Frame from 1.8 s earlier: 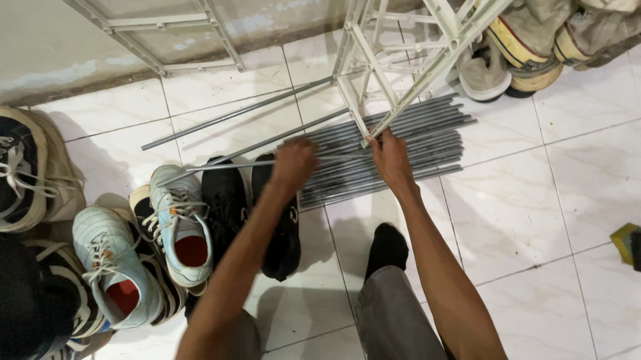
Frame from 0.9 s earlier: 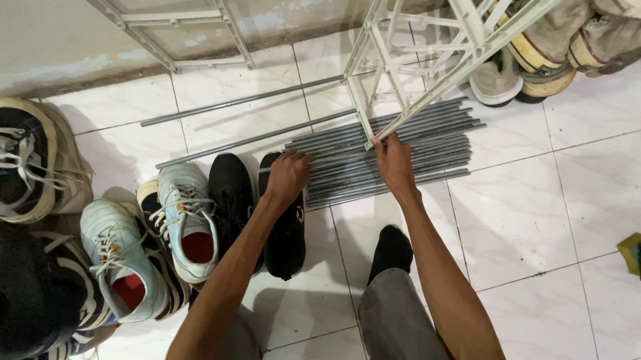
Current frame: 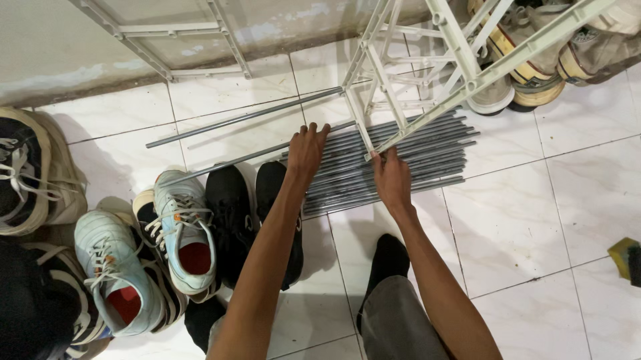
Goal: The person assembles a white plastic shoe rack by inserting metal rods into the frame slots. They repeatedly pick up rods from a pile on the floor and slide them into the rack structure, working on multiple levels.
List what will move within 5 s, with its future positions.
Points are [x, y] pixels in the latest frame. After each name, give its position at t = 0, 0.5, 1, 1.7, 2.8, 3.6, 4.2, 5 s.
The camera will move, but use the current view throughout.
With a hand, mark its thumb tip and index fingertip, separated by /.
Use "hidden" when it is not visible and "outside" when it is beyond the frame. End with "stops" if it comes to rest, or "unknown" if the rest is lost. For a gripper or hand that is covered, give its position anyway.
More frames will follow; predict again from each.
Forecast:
white plastic rack side frame: [426, 60] [447, 56] [446, 47] [451, 47] [450, 48] [457, 49] [462, 43] [472, 47]
gray metal rod: [257, 154] [241, 163] [209, 167] [208, 174] [217, 179] [209, 175] [202, 164] [209, 162]
gray metal rod: [244, 117] [224, 123] [191, 121] [181, 123] [186, 134] [176, 124] [170, 110] [177, 107]
left hand: [314, 146]/[324, 124] [305, 152]/[316, 134] [308, 148]/[313, 136] [311, 145]/[311, 143] [318, 136]/[317, 140] [315, 133]/[316, 133] [315, 132]/[312, 132] [317, 133]/[320, 130]
right hand: [374, 154]/[379, 155] [346, 146]/[354, 126] [333, 153]/[335, 139] [333, 148]/[335, 143] [332, 145]/[335, 141] [332, 143]/[334, 138] [329, 136]/[335, 134] [335, 135]/[340, 132]

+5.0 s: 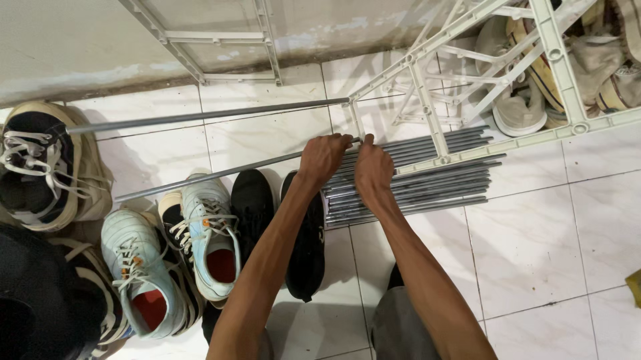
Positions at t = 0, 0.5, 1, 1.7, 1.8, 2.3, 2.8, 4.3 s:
white plastic rack side frame: [516, 68] [516, 80] [532, 81] [546, 82] [540, 86] [546, 94] [558, 95] [596, 126]
gray metal rod: [236, 169] [246, 189] [237, 175] [260, 170] [260, 171] [263, 168] [301, 158] [380, 148]
gray metal rod: [208, 114] [217, 143] [207, 115] [221, 113] [231, 122] [254, 129] [260, 128] [302, 126]
left hand: [345, 145]/[348, 142] [349, 144]/[349, 155] [349, 144]/[348, 142] [349, 144]/[349, 141] [345, 146]/[347, 142] [284, 164]/[284, 161] [312, 155]/[317, 153] [368, 163]/[375, 151]
right hand: [363, 148]/[368, 146] [365, 153]/[369, 150] [364, 145]/[371, 146] [375, 146]/[381, 143] [374, 149]/[381, 147] [389, 159]/[394, 158] [394, 160]/[399, 160] [427, 168]/[431, 165]

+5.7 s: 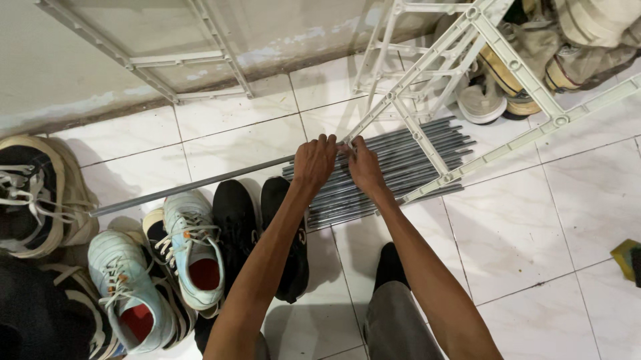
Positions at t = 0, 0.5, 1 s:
white plastic rack side frame: [501, 85] [499, 100] [494, 84]
gray metal rod: [218, 179] [232, 188] [216, 191]

